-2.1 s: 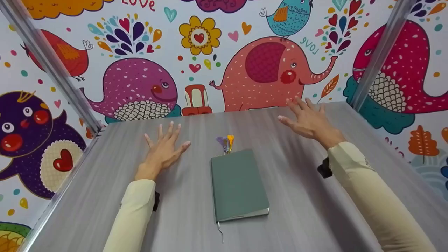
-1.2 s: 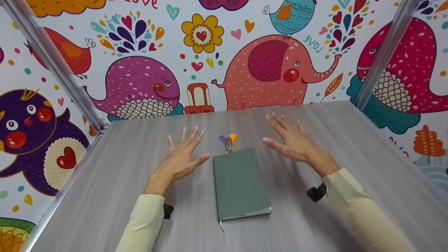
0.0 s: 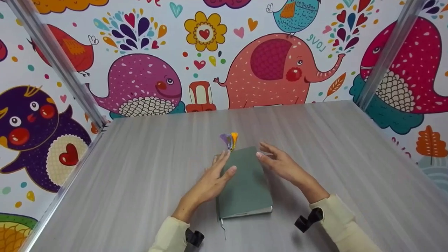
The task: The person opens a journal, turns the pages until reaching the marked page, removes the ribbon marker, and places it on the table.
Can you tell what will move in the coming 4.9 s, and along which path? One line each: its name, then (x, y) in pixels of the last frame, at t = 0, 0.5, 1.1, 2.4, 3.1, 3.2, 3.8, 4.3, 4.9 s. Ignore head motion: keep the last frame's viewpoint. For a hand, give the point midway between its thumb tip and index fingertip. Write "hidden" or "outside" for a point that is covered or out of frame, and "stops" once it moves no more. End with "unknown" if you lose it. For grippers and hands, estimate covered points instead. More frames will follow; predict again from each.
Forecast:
green journal: (243, 183) (243, 183) (243, 182) (242, 179) (242, 179) (241, 179) (241, 180) (238, 183) (231, 183)
right hand: (258, 151) (259, 157) (258, 164) (258, 162) (257, 157) (255, 158) (248, 163) (244, 172) (244, 187)

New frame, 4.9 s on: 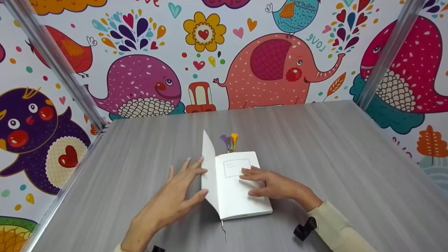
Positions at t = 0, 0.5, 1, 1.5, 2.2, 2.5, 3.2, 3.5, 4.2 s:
green journal: (231, 184) (220, 185) stops
left hand: (208, 183) (186, 190) (192, 190) (196, 194) (199, 194) (207, 195) (226, 199) (229, 200) unknown
right hand: (244, 188) (245, 196) stops

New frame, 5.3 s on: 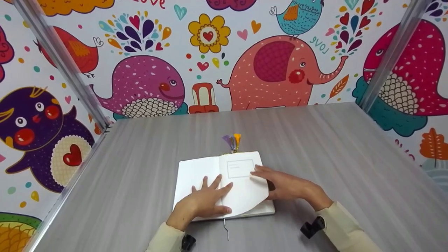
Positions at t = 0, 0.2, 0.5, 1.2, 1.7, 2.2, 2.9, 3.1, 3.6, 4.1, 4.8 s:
right hand: (257, 189) (258, 180) (259, 174) (262, 171) (259, 175) (258, 172) (253, 165) (247, 166) (228, 184) (220, 203) (223, 213)

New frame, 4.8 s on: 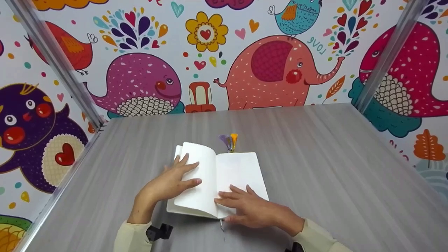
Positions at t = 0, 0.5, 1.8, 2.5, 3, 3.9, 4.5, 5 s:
left hand: (200, 175) (201, 182) (217, 196) (220, 197) unknown
right hand: (220, 213) (225, 213) (243, 196) (241, 209) (242, 211) (246, 201) (252, 167) (252, 166)

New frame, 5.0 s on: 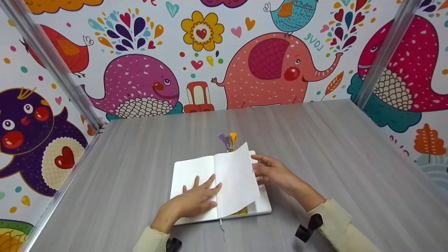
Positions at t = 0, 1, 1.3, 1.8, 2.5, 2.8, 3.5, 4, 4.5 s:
left hand: (219, 197) (201, 192) (192, 183) (182, 171) (175, 165) (171, 163) (183, 174) (192, 192) (194, 194)
right hand: (251, 165) (250, 171) (246, 168) (231, 168) (204, 186) (201, 197) (204, 217) unknown

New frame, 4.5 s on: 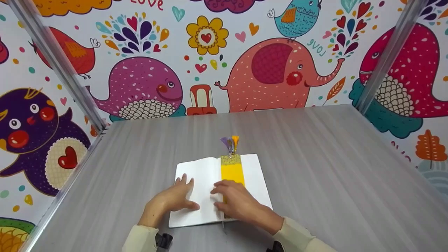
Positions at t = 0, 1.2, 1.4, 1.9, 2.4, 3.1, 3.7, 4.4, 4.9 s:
yellow bookmark with purple tassel: (232, 176) (234, 187) (233, 188) (233, 187) (234, 186) (243, 170) (264, 143) (279, 125) (281, 145)
right hand: (213, 201) (235, 179) (234, 180) (235, 179) (233, 177) (246, 164) (269, 140) (286, 124) (289, 143)

